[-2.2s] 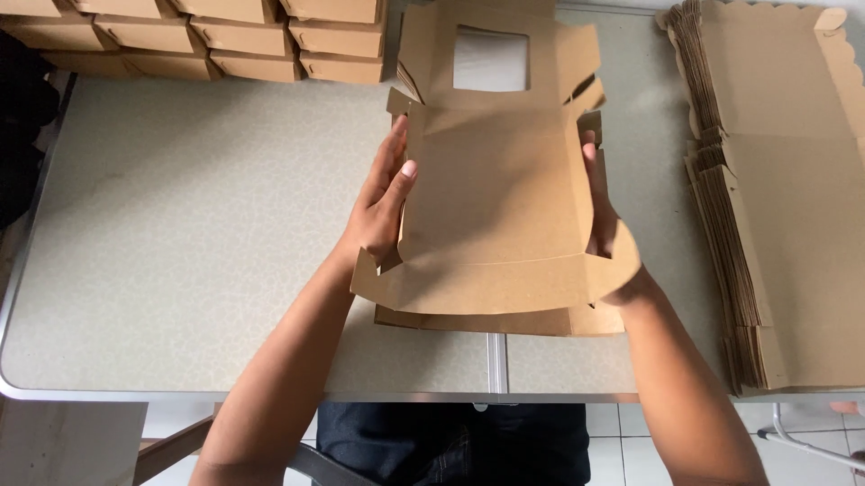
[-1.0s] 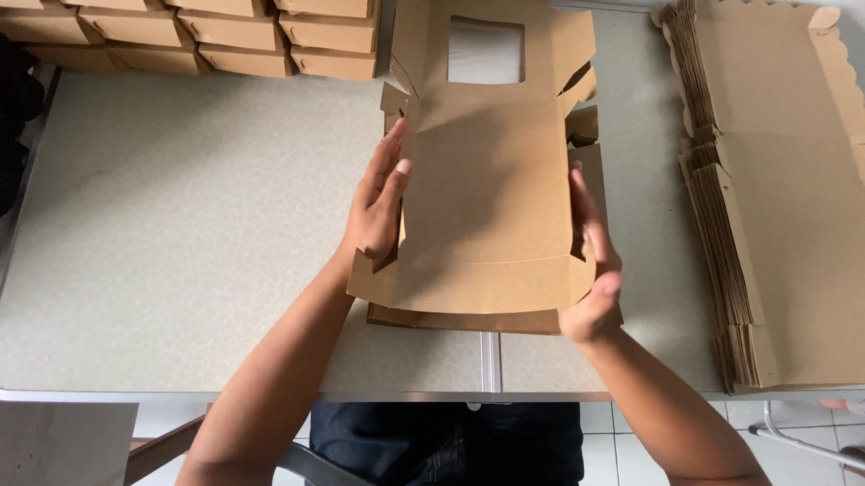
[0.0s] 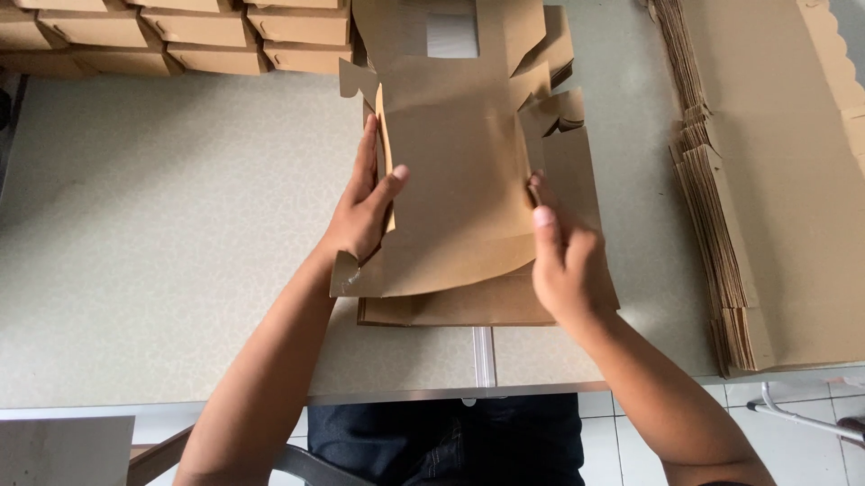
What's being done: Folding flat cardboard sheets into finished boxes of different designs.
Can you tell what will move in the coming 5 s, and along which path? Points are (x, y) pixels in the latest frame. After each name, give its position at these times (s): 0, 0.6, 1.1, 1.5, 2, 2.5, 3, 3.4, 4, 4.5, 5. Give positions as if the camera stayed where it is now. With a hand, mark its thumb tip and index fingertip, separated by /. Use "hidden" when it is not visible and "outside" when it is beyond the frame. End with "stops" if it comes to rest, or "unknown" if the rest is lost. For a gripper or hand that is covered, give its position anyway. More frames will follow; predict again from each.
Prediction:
brown cardboard box with window lid: (454, 155) (473, 149) (483, 147) (486, 151) (503, 157) (505, 155) (503, 159) (509, 156) (501, 153) (494, 150) (475, 145)
left hand: (404, 165)/(374, 113) (394, 161)/(410, 142) (410, 177)/(432, 150) (428, 197)/(443, 156) (444, 213)/(457, 159) (456, 215)/(468, 162) (450, 207)/(459, 174) (464, 221)/(468, 182) (468, 235)/(455, 181) (459, 221)/(423, 136) (402, 198)/(391, 123)
right hand: (543, 214)/(530, 183) (585, 174)/(581, 230) (595, 169)/(578, 196) (603, 168)/(587, 148) (554, 191)/(556, 168) (468, 259)/(482, 267) (489, 251)/(496, 268) (472, 243)/(487, 257) (441, 261)/(470, 257) (438, 269)/(462, 258) (631, 175)/(640, 154)

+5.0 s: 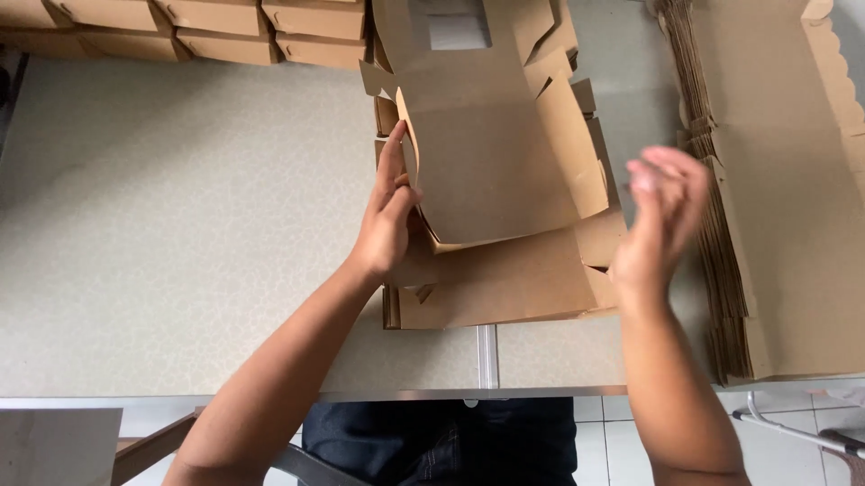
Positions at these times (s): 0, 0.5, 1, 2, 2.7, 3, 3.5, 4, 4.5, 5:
brown cardboard box with window lid: (489, 146) (490, 138) (474, 146) (488, 206) (479, 215) (481, 209) (482, 201) (531, 195) (561, 156) (536, 178)
left hand: (414, 196)/(406, 120) (395, 189)/(398, 109) (412, 160)/(382, 108) (396, 180)/(412, 170) (400, 189)/(419, 188) (394, 188)/(417, 181) (384, 175)/(403, 174) (379, 143)/(413, 134) (404, 172)/(404, 120) (422, 177)/(419, 165)
right hand: (645, 182)/(654, 161) (585, 184)/(570, 172) (524, 235)/(561, 149) (632, 191)/(643, 140) (596, 211)/(603, 177) (592, 216)/(578, 194) (549, 217)/(557, 193) (618, 165)/(616, 175) (607, 177)/(611, 186) (599, 173)/(602, 182)

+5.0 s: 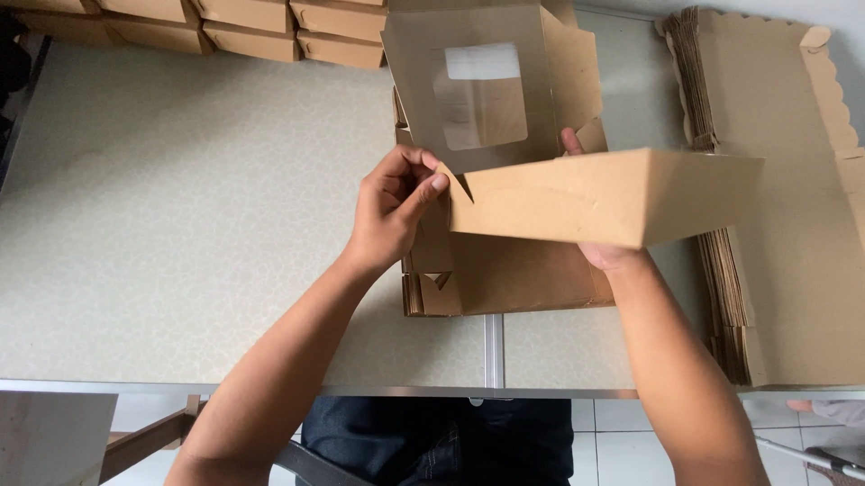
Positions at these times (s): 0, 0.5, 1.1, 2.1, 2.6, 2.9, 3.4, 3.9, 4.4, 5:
brown cardboard box with window lid: (554, 182) (554, 187) (566, 196) (534, 196) (537, 204) (522, 196) (517, 190) (521, 191) (519, 199) (523, 219)
left hand: (445, 176)/(442, 165) (424, 159)/(420, 159) (474, 222)/(465, 189) (439, 186)/(458, 157) (437, 206)/(474, 165) (454, 191)/(470, 160) (442, 179)/(435, 148) (438, 177)/(414, 139) (443, 175)/(446, 126) (445, 183)/(455, 179)
right hand: (614, 181)/(617, 189) (606, 173)/(609, 177) (603, 182)/(608, 185) (619, 189)/(630, 158) (600, 182)/(596, 150) (599, 188)/(606, 161) (632, 177)/(678, 140) (630, 196)/(660, 136) (686, 220)/(656, 144) (653, 208)/(585, 164)

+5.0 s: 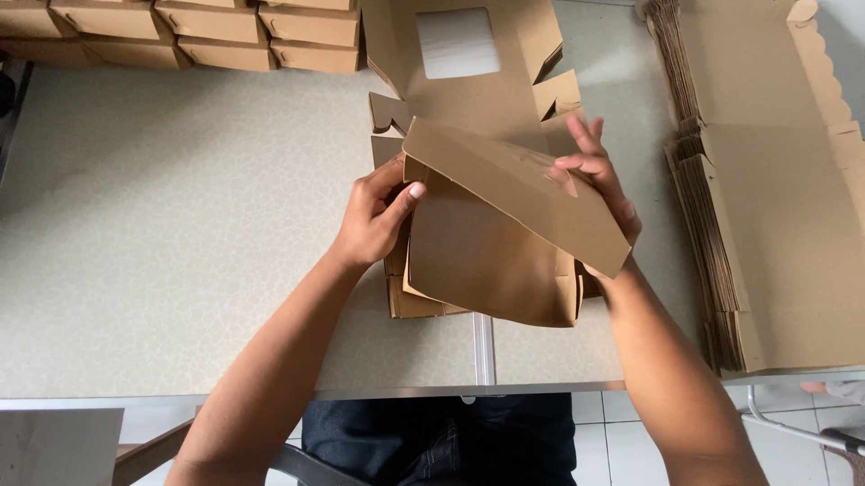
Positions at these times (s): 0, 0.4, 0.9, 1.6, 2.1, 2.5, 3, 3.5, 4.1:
brown cardboard box with window lid: (500, 216) (503, 220) (505, 224) (517, 231) (542, 232) (544, 234) (531, 235) (532, 235) (557, 240)
left hand: (420, 183)/(432, 179) (409, 201)/(432, 164) (397, 202)/(430, 127) (425, 213)/(440, 142) (432, 209)/(452, 156) (429, 208)/(449, 162) (433, 200)/(441, 168) (424, 189)/(438, 167) (437, 215)/(455, 173)
right hand: (626, 198)/(559, 157) (605, 183)/(561, 158) (596, 185)/(573, 173) (601, 181)/(575, 175) (611, 172)/(591, 167) (612, 172)/(590, 165) (600, 174)/(582, 168) (604, 162)/(579, 164) (606, 166)/(587, 167)

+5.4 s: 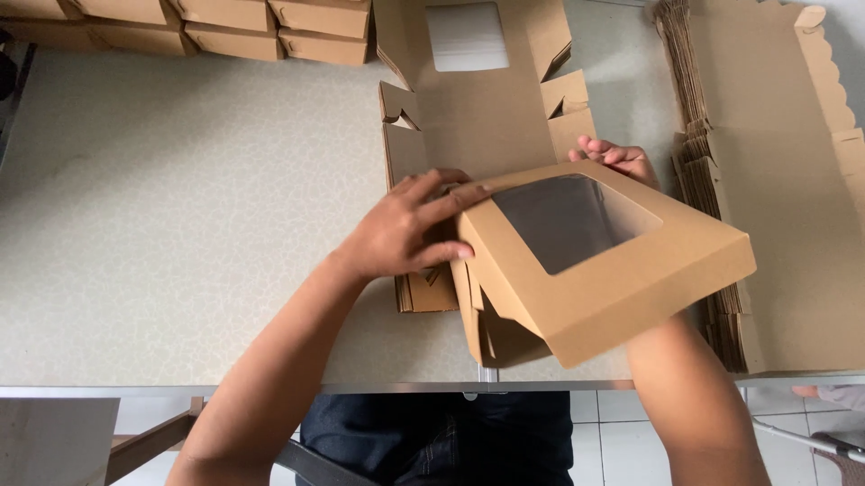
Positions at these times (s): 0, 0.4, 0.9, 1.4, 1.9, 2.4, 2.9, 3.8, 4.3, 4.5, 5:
brown cardboard box with window lid: (581, 257) (583, 260) (570, 261) (568, 264) (565, 269) (563, 271) (583, 268) (476, 198) stops
left hand: (473, 258)/(490, 188) (469, 249)/(501, 197) (459, 253)/(499, 201) (468, 337)/(496, 205) (467, 328)/(507, 219) (472, 312)/(501, 208) (480, 292)/(493, 173) (413, 188)/(403, 111) (401, 161)/(401, 98) (399, 160)/(403, 96) (395, 157)/(402, 95)
right hand: (598, 156)/(587, 143) (593, 151)/(588, 145) (589, 154)/(591, 162) (579, 164)/(601, 173) (576, 163)/(598, 173) (604, 172)/(560, 178) (618, 169)/(591, 161) (615, 189)/(602, 143) (606, 222)/(593, 152) (618, 217)/(590, 154) (595, 220)/(583, 158)

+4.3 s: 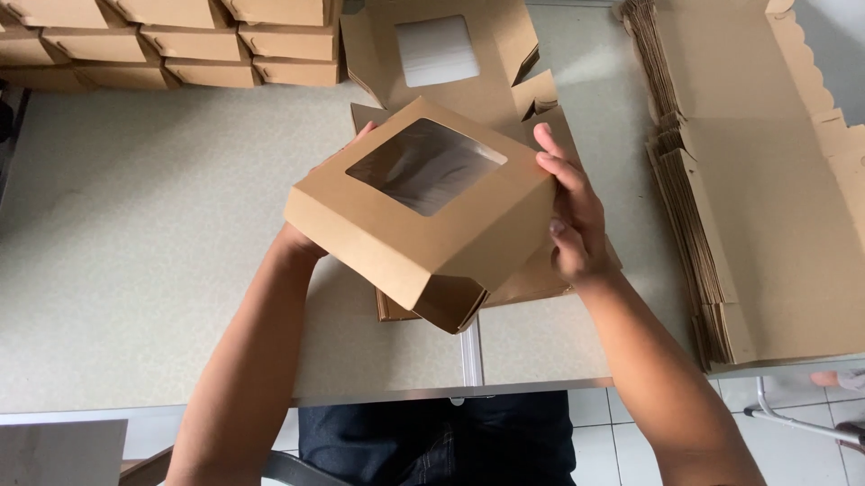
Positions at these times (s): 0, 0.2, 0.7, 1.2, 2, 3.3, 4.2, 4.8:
right hand: (559, 220)/(542, 153) (569, 215)/(539, 155) (548, 219)/(534, 160) (534, 208)/(537, 159) (534, 205)/(542, 154) (550, 189)/(548, 150) (501, 296)/(509, 254) (483, 281)/(471, 274)

